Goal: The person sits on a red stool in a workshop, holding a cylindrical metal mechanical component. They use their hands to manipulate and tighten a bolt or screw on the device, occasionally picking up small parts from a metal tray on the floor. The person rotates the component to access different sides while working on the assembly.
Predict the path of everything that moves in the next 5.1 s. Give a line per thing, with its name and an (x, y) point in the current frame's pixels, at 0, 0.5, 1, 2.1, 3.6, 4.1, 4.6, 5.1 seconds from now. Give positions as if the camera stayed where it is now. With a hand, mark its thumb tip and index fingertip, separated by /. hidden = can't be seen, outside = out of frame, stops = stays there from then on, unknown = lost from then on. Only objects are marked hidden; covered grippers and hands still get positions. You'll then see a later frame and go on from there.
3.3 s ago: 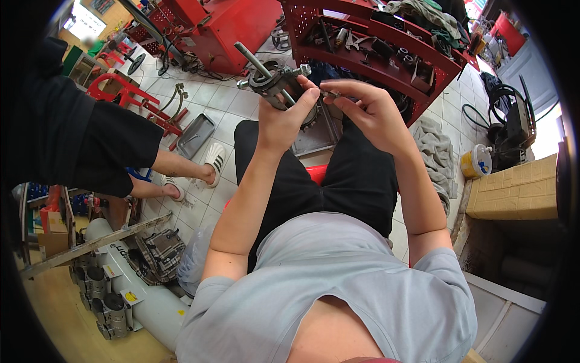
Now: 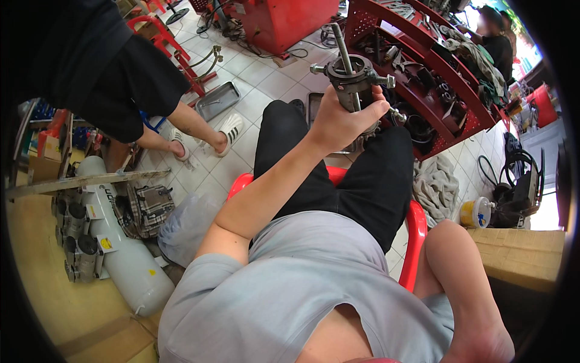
cylindrical metal puller assembly: (355, 91) (353, 89) (354, 88) (351, 88) (340, 87) (336, 97) (332, 101) (330, 101)
silver hex bolt: (396, 115) (394, 115) (396, 115) (396, 116) (395, 112) (388, 127) (383, 127) (381, 124)
left hand: (384, 104)/(380, 97) (383, 106)/(377, 95) (383, 106)/(378, 97) (381, 107)/(379, 99) (379, 104)/(374, 86) (371, 114)/(368, 95) (367, 116)/(364, 99) (364, 114)/(360, 99)

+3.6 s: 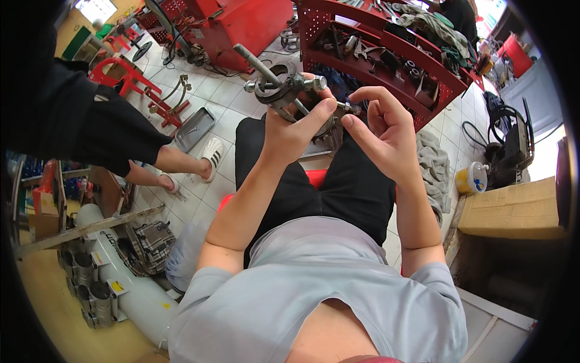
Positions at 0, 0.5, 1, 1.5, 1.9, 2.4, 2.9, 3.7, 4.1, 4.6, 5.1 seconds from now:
cylindrical metal puller assembly: (288, 98) (286, 108) (285, 113) (283, 113) (286, 111) (288, 112) (286, 112) (289, 110) (314, 116) (338, 138) (329, 134)
silver hex bolt: (348, 107) (345, 124) (341, 124) (338, 122) (335, 116) (336, 118) (337, 118) (339, 119) (357, 106) (371, 95) (365, 100)
left hand: (330, 104)/(321, 88) (325, 116)/(317, 98) (322, 118)/(315, 102) (320, 117)/(312, 103) (316, 111)/(309, 101) (319, 114)/(311, 101) (318, 113)/(310, 102) (320, 113)/(312, 102) (337, 121)/(334, 115) (344, 137)/(342, 134) (333, 131)/(325, 129)
right hand: (350, 117)/(356, 102) (353, 133)/(346, 115) (352, 132)/(343, 115) (349, 134)/(340, 119) (350, 149)/(336, 123) (347, 152)/(334, 130) (348, 141)/(341, 119) (350, 139)/(349, 121) (355, 109)/(354, 121) (373, 94)/(364, 100) (367, 99)/(356, 103)

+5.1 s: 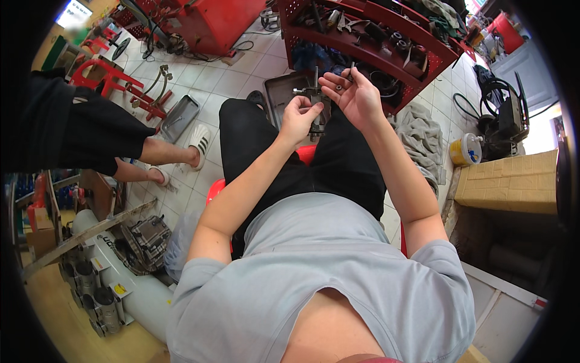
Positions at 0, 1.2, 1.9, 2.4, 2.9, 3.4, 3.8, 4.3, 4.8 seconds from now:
cylindrical metal puller assembly: (316, 107) (316, 117) (314, 115) (284, 96) (260, 79) (294, 88) (299, 77) (211, 136) (202, 167)
silver hex bolt: (352, 70) (347, 80) (332, 88) (363, 68) (301, 78) (305, 76) (308, 74) (206, 137) (201, 175)
small metal nut: (338, 88) hidden hidden hidden hidden hidden hidden hidden (243, 189)
left hand: (320, 104)/(312, 103) (316, 107)/(321, 106) (312, 103)/(320, 102) (281, 85)/(289, 84) (251, 67)/(264, 67) (286, 80)/(294, 81) (302, 81)/(297, 86) (220, 140)/(213, 143) (247, 194)/(247, 195)
right hand: (355, 68)/(343, 73) (345, 79)/(340, 86) (319, 93)/(328, 93) (357, 69)/(355, 78) (304, 79)/(306, 81) (293, 76)/(292, 83) (310, 74)/(308, 75) (207, 136)/(211, 136) (201, 172)/(207, 170)

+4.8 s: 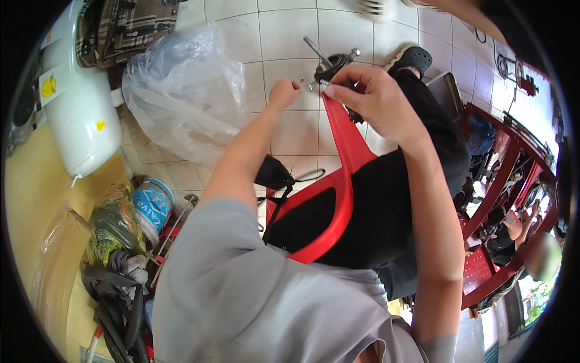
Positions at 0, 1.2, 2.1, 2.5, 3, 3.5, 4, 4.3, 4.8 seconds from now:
cylindrical metal puller assembly: (341, 83) (377, 67) (483, 249) (473, 245) (471, 242) (469, 240) (468, 236) (467, 239) (469, 247)
silver hex bolt: (324, 85) (372, 51) (501, 255) (490, 252) (488, 242) (486, 240) (485, 235) (485, 237) (478, 258)
small metal nut: (302, 81) (329, 64) hidden hidden hidden hidden hidden hidden hidden
left hand: (299, 92)/(297, 89) (330, 66)/(329, 64) (493, 234)/(491, 230) (478, 231)/(477, 227) (477, 236)/(481, 232) (476, 234)/(480, 230) (474, 231)/(477, 228) (475, 233)/(478, 231) (475, 236)/(473, 237)
right hand: (333, 91)/(337, 92) (376, 57)/(374, 62) (502, 259)/(497, 251) (490, 257)/(485, 247) (487, 247)/(481, 239) (486, 246)/(481, 236) (484, 241)/(478, 231) (482, 243)/(477, 234) (474, 264)/(480, 257)

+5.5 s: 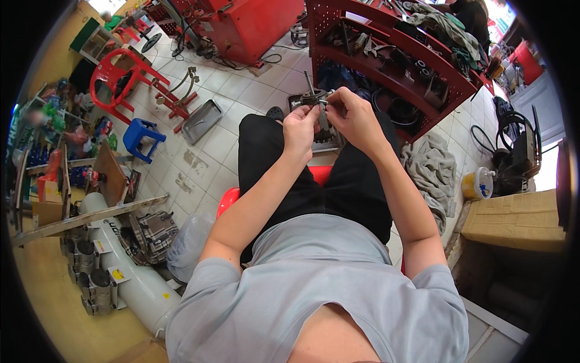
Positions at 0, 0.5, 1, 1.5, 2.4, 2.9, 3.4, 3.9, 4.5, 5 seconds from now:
silver hex bolt: (323, 103) (321, 108) (324, 109) (326, 110) (325, 114) (324, 115) (325, 113) hidden hidden hidden
left hand: (319, 105)/(317, 108) (321, 110)/(321, 111) (322, 111)/(323, 114) (321, 111)/(322, 112) (322, 113)/(325, 111) (321, 114)/(324, 111) (321, 113)/(325, 112) (323, 115)/(326, 115) (323, 117)/(326, 117) (325, 120)/(318, 117)
right hand: (331, 109)/(332, 100) (327, 114)/(332, 108) (324, 108)/(340, 115) (328, 115)/(338, 114) (328, 113)/(341, 123) stops

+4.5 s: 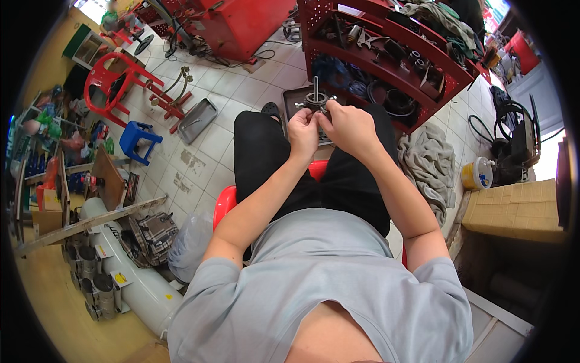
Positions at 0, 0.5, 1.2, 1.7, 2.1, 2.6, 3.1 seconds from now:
cylindrical metal puller assembly: (318, 109) (318, 109) (298, 99) (304, 100) (308, 102) stops
silver hex bolt: hidden hidden (323, 101) (332, 104) (338, 105) (337, 108) (341, 111)
left hand: (318, 111)/(320, 112) (320, 114)/(313, 112) (315, 105)/(301, 94) (314, 107)/(298, 91) (317, 110)/(301, 90) (325, 115)/(309, 95) (323, 117)/(306, 97)
right hand: (322, 114)/(335, 117) (327, 103)/(336, 115) (330, 102)/(336, 102) (337, 105)/(340, 107) (338, 115)/(342, 101) (338, 115)/(342, 104) (341, 114)/(342, 113)

